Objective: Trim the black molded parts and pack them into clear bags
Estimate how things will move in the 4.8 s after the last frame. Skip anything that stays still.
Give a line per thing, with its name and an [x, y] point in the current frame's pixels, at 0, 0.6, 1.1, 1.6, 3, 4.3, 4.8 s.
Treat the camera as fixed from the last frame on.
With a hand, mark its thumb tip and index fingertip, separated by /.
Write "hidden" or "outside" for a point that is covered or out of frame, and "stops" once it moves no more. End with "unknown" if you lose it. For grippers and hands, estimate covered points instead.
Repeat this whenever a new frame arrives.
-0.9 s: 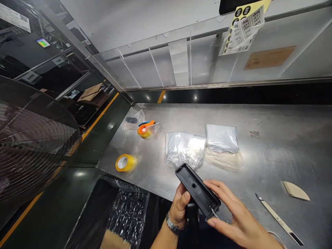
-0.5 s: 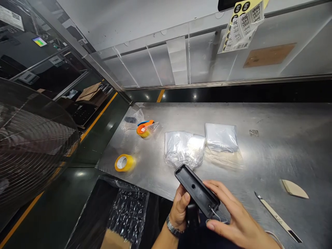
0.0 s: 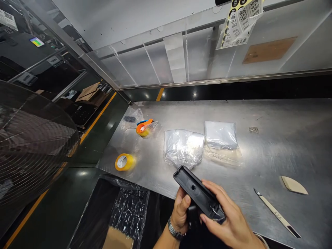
black molded plastic shell: [193, 214] [191, 209] [186, 204] [186, 197] [180, 194] hidden [135, 151]
string-tied pair of black molded shells: [199, 194] [202, 196] [204, 191] [202, 189] [198, 186] [146, 114] [132, 122]
left hand: [189, 195]/[193, 182] [198, 222]/[190, 192] [175, 187]/[189, 186] [175, 181]/[192, 177] [170, 177]/[187, 172] unknown
right hand: [204, 209]/[203, 184] [207, 211]/[209, 187] [208, 205]/[210, 182] [205, 206]/[208, 183] [201, 206]/[205, 181] [139, 111]/[141, 110] [131, 112]/[132, 115]

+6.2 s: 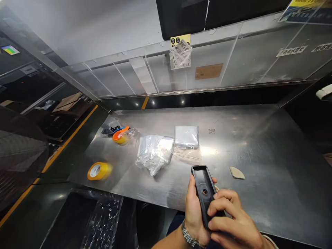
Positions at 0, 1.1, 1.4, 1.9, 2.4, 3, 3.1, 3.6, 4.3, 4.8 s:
black molded plastic shell: [205, 194] [205, 194] [217, 200] [220, 203] [223, 211] [206, 194] [205, 194] [203, 194] [220, 211] [223, 211]
left hand: [191, 173]/[212, 183] [194, 173]/[214, 185] [207, 180]/[228, 195] [209, 180]/[226, 198] [206, 180]/[227, 192] [190, 175]/[210, 177] [190, 175]/[209, 177] [190, 177]/[205, 178] [205, 183]/[231, 210] [207, 183]/[237, 210]
right hand: [214, 235]/[213, 230] [216, 229]/[215, 227] [220, 231]/[212, 228] [221, 230]/[219, 233] [227, 200]/[223, 201] [220, 215]/[217, 221] [218, 215]/[215, 221] [214, 212]/[217, 227] [212, 191]/[204, 181] [214, 175]/[211, 181]

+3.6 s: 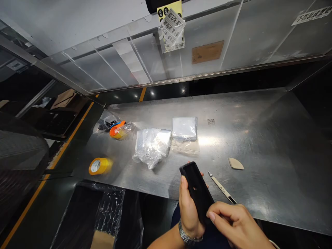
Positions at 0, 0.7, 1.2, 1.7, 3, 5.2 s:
black molded plastic shell: [197, 192] [214, 212] [217, 211] [216, 200] [220, 211] hidden
left hand: [183, 175]/[200, 175] [199, 180]/[226, 209] [202, 180]/[233, 208] [220, 200]/[217, 182] [219, 213]/[227, 210] unknown
right hand: [208, 211]/[211, 225] [206, 191]/[198, 179] [210, 173]/[206, 179] [218, 180]/[206, 176] [219, 190]/[208, 188] [109, 118]/[111, 117]

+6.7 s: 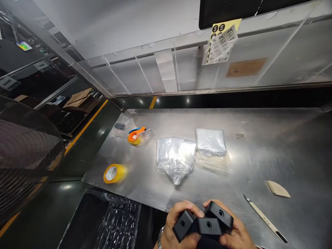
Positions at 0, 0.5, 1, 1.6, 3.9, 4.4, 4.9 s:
black molded plastic shell: [185, 227] [195, 237] [196, 245] outside [196, 239] [197, 239] [195, 233]
string-tied pair of black molded shells: [214, 223] [230, 242] outside outside hidden [234, 245] [231, 236]
left hand: [199, 242]/[191, 207] outside/[199, 213] outside/[199, 220] outside/[203, 230] outside/[207, 225] outside/[208, 226] [203, 238]/[199, 217]
right hand: [223, 241]/[209, 207] outside/[215, 220] outside/[220, 225] outside/[224, 248] unknown

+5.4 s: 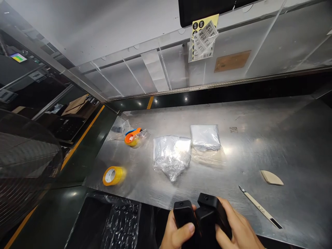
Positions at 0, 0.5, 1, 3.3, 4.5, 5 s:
black molded plastic shell: [186, 220] [188, 217] [182, 209] hidden [123, 167] [177, 203]
string-tied pair of black molded shells: [212, 218] [211, 211] [209, 210] hidden [121, 134] [121, 134]
left hand: [192, 226]/[192, 208] [206, 239]/[191, 201] [192, 210]/[180, 195] unknown
right hand: [213, 220]/[205, 203] [211, 215]/[207, 197] [208, 209]/[205, 193] unknown

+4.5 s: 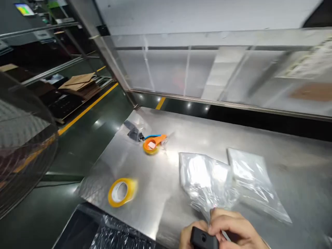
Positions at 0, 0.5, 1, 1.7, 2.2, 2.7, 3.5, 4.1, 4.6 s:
black molded plastic shell: [204, 240] outside hidden hidden hidden outside outside outside outside

